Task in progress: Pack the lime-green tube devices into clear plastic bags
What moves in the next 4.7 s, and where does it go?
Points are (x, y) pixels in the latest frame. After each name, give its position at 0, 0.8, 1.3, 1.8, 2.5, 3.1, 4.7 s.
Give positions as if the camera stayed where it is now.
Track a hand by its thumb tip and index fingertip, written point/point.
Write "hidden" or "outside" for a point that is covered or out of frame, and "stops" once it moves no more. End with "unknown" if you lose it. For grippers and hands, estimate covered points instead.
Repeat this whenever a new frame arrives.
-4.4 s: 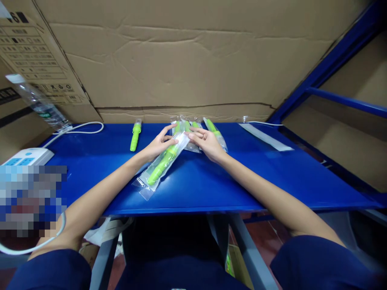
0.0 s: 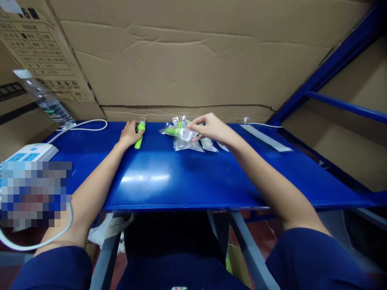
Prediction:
lime-green tube device with clear cap: (179, 131) (168, 133) (172, 129) stops
clear plastic bag with white backing: (178, 132) (168, 135) (171, 132) stops
lime-green tube device with clear cap: (140, 133) (144, 132) (149, 131) (154, 130) (151, 126) (169, 98) (196, 101)
clear plastic bag with white backing: (265, 137) (265, 137) (265, 137) (219, 133) (179, 130) (176, 131) (171, 109)
left hand: (143, 131)/(140, 123) (144, 131)/(141, 125) (147, 132)/(144, 125) (150, 133)/(148, 126) (146, 133)/(141, 124) (153, 112)/(144, 102) (172, 107)/(167, 106)
right hand: (185, 126)/(188, 130) (165, 142)/(169, 143) (231, 111)/(234, 112) unknown

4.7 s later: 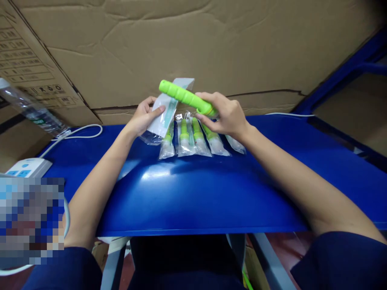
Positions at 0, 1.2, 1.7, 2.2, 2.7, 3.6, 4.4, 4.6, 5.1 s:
lime-green tube device with clear cap: (197, 101) (202, 112) (208, 110) (195, 115) (187, 118) (163, 106) (161, 106) (161, 109) (158, 111)
clear plastic bag with white backing: (167, 110) (135, 102) (139, 108) (153, 107) (159, 110) (153, 104) (158, 106) (159, 109) (157, 112)
left hand: (169, 106)/(164, 105) (160, 98)/(158, 99) (167, 108)/(166, 110) (179, 117)/(176, 115) (181, 107)/(180, 111) (170, 103)/(171, 106) (181, 121)/(181, 120) (178, 122)/(179, 120) (166, 115)/(174, 116)
right hand: (197, 116)/(194, 96) (205, 118)/(201, 104) (208, 116)/(205, 102) (195, 124)/(196, 95) (184, 133)/(188, 93) (191, 119)/(187, 112) (184, 134)/(184, 121) (185, 136)/(187, 125) (200, 133)/(188, 118)

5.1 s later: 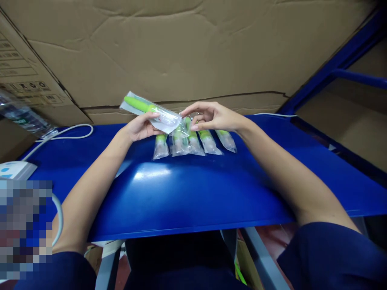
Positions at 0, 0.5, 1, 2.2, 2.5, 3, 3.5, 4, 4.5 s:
lime-green tube device with clear cap: (151, 111) (159, 117) (155, 113) (166, 108) (166, 107) (164, 102) (167, 100) (169, 101) (168, 105)
clear plastic bag with white backing: (151, 112) (159, 119) (153, 114) (163, 108) (163, 107) (161, 101) (164, 101) (166, 101) (165, 105)
left hand: (160, 115)/(168, 116) (167, 120)/(174, 121) (172, 124)/(174, 120) (183, 119)/(179, 122) (183, 124)/(177, 122) (185, 121)/(180, 120) (188, 123)/(182, 118) (186, 139)/(181, 117) (182, 134)/(177, 121)
right hand: (193, 133)/(181, 118) (187, 126)/(188, 122) (180, 122)/(186, 122) (179, 122)/(184, 124) (177, 121)/(180, 127) (178, 116)/(180, 125) (177, 133)/(179, 132) (179, 131)/(179, 136) (178, 128)/(180, 134)

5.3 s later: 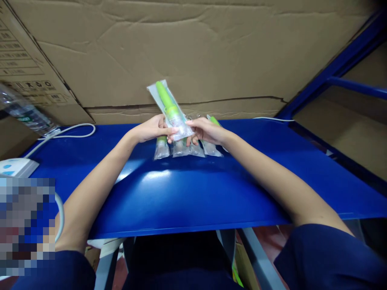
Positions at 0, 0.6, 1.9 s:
lime-green tube device with clear cap: (171, 109) (165, 127) (150, 136)
clear plastic bag with white backing: (170, 110) (165, 127) (149, 139)
left hand: (183, 135)/(177, 131) (166, 110)/(162, 117) (152, 143)/(150, 126)
right hand: (180, 123)/(181, 133) (167, 142)/(169, 143) (190, 113)/(184, 116)

